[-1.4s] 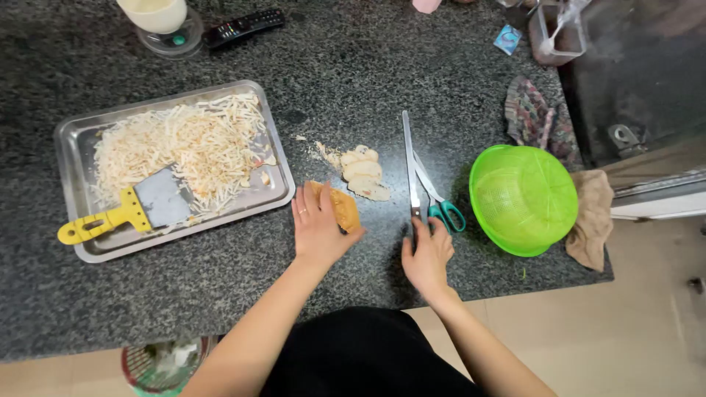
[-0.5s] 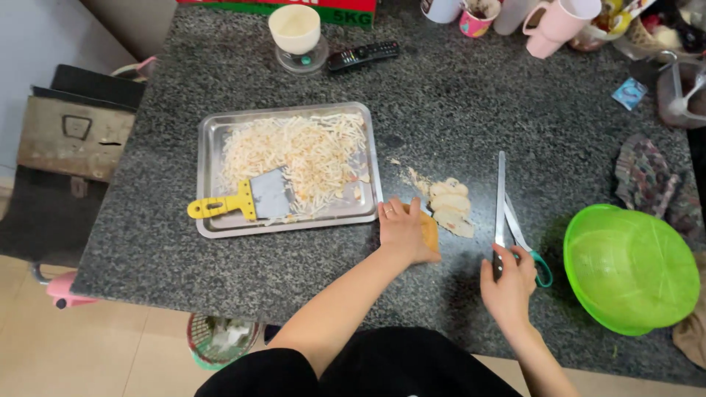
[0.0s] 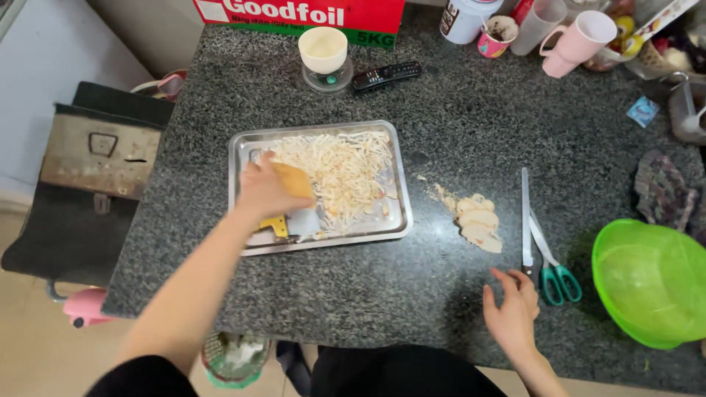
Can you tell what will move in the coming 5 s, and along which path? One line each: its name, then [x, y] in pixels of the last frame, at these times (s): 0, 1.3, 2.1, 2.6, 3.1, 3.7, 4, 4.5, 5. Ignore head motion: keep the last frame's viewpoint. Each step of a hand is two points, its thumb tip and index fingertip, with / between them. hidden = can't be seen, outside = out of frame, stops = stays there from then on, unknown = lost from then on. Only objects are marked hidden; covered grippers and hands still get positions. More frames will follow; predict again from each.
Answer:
golden bread loaf piece: [287, 184] [263, 229] stops
teal-handled scissors: [548, 261] [548, 261] [557, 260] [575, 270] [471, 275] [455, 282] stops
metal tray of bread strips: [320, 187] [341, 214] [337, 242] stops
white bread slice: [482, 238] [482, 238] [482, 238] [478, 239] [404, 224] [399, 227] [399, 227] [399, 226] [391, 224]
left hand: [314, 203]/[270, 155] [376, 265]/[367, 264] [455, 231]/[447, 224] [472, 236]/[458, 236] [381, 212]/[378, 216] [398, 222]/[388, 219] [400, 223]/[389, 219] [400, 222]/[387, 217] [391, 221]/[379, 218]
right hand: [486, 293]/[494, 273] [397, 293]/[389, 272] [536, 292]/[544, 272] [541, 296]/[560, 274] [449, 284]/[441, 269] [445, 289]/[436, 278] [440, 293]/[438, 280] [450, 284]/[434, 275] [445, 285]/[429, 278]

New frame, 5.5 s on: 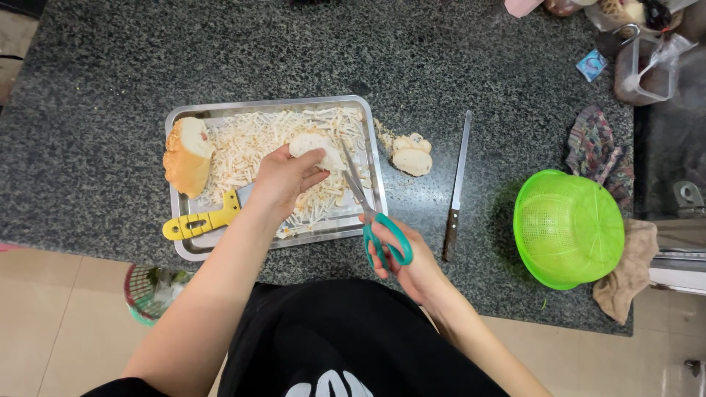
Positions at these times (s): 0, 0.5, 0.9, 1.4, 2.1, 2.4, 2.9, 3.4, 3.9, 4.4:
left hand: [324, 152]/[313, 149] [326, 154]/[314, 150] [308, 141]/[307, 147] stops
right hand: [374, 223]/[367, 220] [364, 230]/[365, 219] [360, 231]/[361, 220] [361, 229]/[362, 220] [364, 225]/[363, 218] [360, 233]/[362, 218] [361, 222]/[357, 218] [365, 219]/[360, 215] [363, 222]/[359, 218] [358, 227]/[360, 217]

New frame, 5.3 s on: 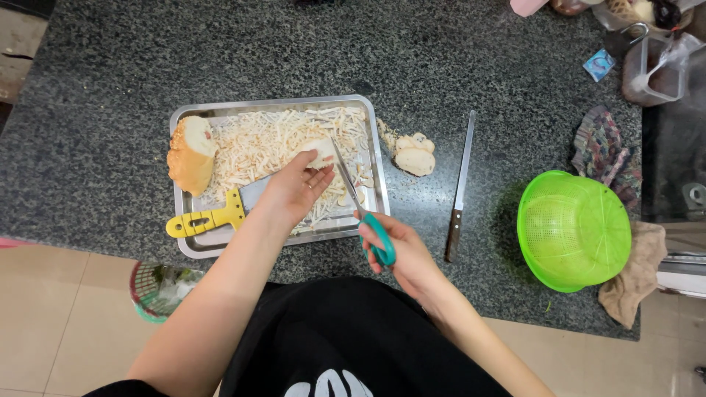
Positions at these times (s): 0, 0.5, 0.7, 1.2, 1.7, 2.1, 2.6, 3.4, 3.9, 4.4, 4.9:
left hand: [315, 147]/[313, 160] [318, 150]/[317, 161] [317, 150]/[317, 160] [324, 155]/[314, 158] [328, 162]/[314, 162] [320, 154]/[319, 162] [323, 157]/[320, 163] [332, 162]/[322, 164] [319, 155]/[319, 160] stops

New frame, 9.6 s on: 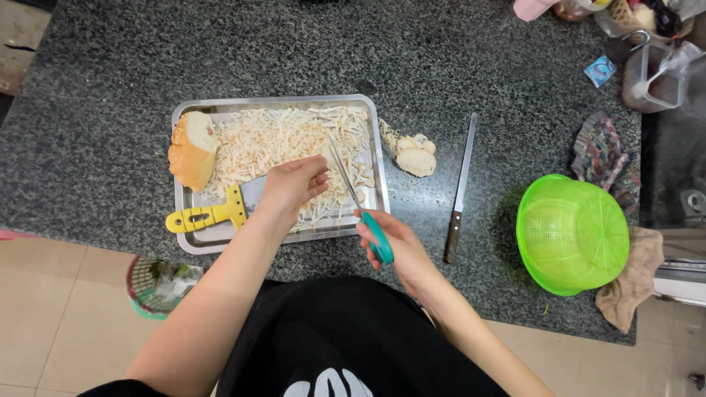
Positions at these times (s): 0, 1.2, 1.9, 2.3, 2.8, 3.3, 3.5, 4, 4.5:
teal-handled scissors: [361, 210] [355, 219] [357, 219] [370, 215] [439, 219] [435, 226] [434, 225] [428, 214] [360, 211]
white bread slice: [416, 162] [416, 162] [416, 162] [416, 162] [416, 162] [416, 172] [415, 173] [375, 160] [310, 168]
left hand: [325, 161]/[320, 161] [322, 163]/[321, 164] [322, 165]/[319, 165] [317, 158]/[312, 163] [385, 172]/[382, 160] [406, 169]/[399, 148] [405, 170]/[402, 152] [365, 160]/[353, 157] [298, 168]/[290, 175]
right hand: [358, 223]/[356, 215] [350, 240]/[358, 217] [353, 241]/[359, 218] [364, 235]/[373, 217] [428, 226]/[431, 225] [424, 234]/[431, 227] [422, 234]/[429, 227] [419, 222]/[426, 216] [360, 229]/[359, 213]

